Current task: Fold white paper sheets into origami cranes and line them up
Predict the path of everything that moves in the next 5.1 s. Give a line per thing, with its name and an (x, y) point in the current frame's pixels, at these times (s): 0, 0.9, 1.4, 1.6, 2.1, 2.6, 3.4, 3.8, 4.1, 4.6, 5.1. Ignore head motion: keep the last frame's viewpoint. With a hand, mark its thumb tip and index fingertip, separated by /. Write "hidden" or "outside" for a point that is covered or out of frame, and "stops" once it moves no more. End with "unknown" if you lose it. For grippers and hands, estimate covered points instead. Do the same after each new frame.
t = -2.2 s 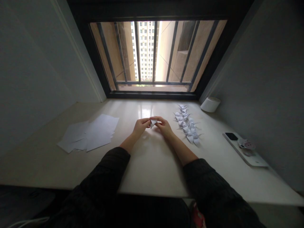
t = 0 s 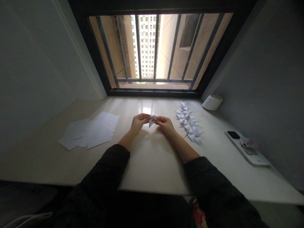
left hand: (151, 118)/(150, 117) (153, 118)/(151, 115) (154, 119)/(153, 117) (153, 118)/(153, 119) (152, 117)/(152, 119) (151, 116)/(151, 119) (149, 113)/(151, 115) (152, 116)/(153, 115) (150, 115)/(152, 115) (139, 109)/(142, 111) (149, 114)/(151, 114)
right hand: (154, 121)/(152, 118) (158, 117)/(157, 114) (157, 118)/(156, 115) (156, 118)/(155, 115) (155, 118)/(153, 123) (154, 119)/(152, 122) (152, 122)/(152, 126) stops

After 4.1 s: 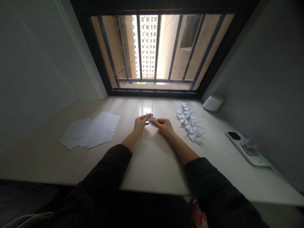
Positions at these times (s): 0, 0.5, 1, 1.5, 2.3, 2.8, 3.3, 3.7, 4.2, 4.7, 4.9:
partly folded white paper crane: (152, 120) (150, 121) (152, 119) (150, 120) (151, 120) (152, 119) (152, 119) (150, 118) (151, 114) stops
left hand: (151, 115)/(152, 115) (140, 109)/(143, 111) (150, 114)/(151, 114) (146, 112)/(148, 113) (150, 115)/(151, 118) (150, 115)/(151, 116) (150, 115)/(151, 115) (148, 113)/(149, 114) (151, 113)/(150, 110) (152, 116)/(150, 110) (153, 118)/(151, 110)
right hand: (152, 122)/(153, 126) (151, 123)/(153, 128) (153, 121)/(154, 126) (151, 122)/(153, 128) (152, 122)/(152, 117) (156, 119)/(155, 116) (154, 120)/(154, 116) (151, 125)/(151, 118) (156, 118)/(156, 118) stops

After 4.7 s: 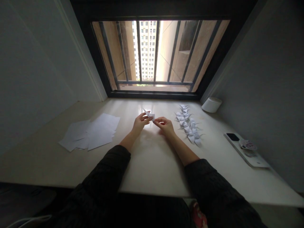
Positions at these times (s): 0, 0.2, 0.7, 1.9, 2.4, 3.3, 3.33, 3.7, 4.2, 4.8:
left hand: (152, 118)/(150, 112) (153, 119)/(151, 112) (153, 120)/(151, 112) (155, 124)/(155, 115) (151, 125)/(152, 119) (150, 122)/(151, 115) (150, 122)/(151, 115) (150, 123)/(150, 114) (152, 124)/(153, 115) (152, 124)/(152, 117)

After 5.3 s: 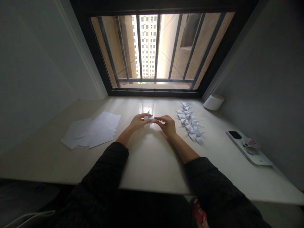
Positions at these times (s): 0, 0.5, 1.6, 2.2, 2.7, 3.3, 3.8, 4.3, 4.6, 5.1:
partly folded white paper crane: (150, 118) (151, 119) (152, 118) (154, 119) (153, 117) (154, 116) (155, 117) (156, 117) (155, 117) (155, 115)

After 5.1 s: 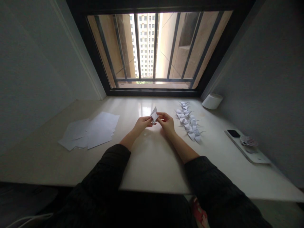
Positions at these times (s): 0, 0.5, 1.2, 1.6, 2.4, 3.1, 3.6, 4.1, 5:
left hand: (154, 118)/(156, 119) (154, 118)/(156, 119) (154, 118)/(154, 116) (153, 117)/(154, 116) (153, 117)/(153, 116) (153, 118)/(153, 114) (152, 116)/(152, 114) (153, 117)/(152, 116) (155, 119)/(155, 118)

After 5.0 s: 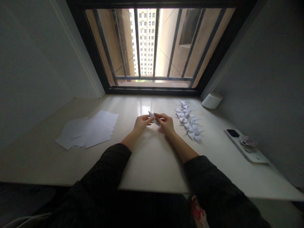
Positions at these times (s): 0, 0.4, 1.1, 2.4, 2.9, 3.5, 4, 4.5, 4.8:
left hand: (155, 118)/(154, 117) (152, 115)/(153, 117) (152, 114)/(152, 115) (155, 117)/(155, 119) (157, 120)/(157, 120) (157, 122)/(155, 125) (158, 123)/(157, 125) stops
right hand: (156, 117)/(154, 114) (155, 117)/(153, 115) (152, 119)/(153, 122) (157, 115)/(156, 118) (158, 115)/(155, 115) (157, 118)/(155, 118) (162, 112)/(158, 115) stops

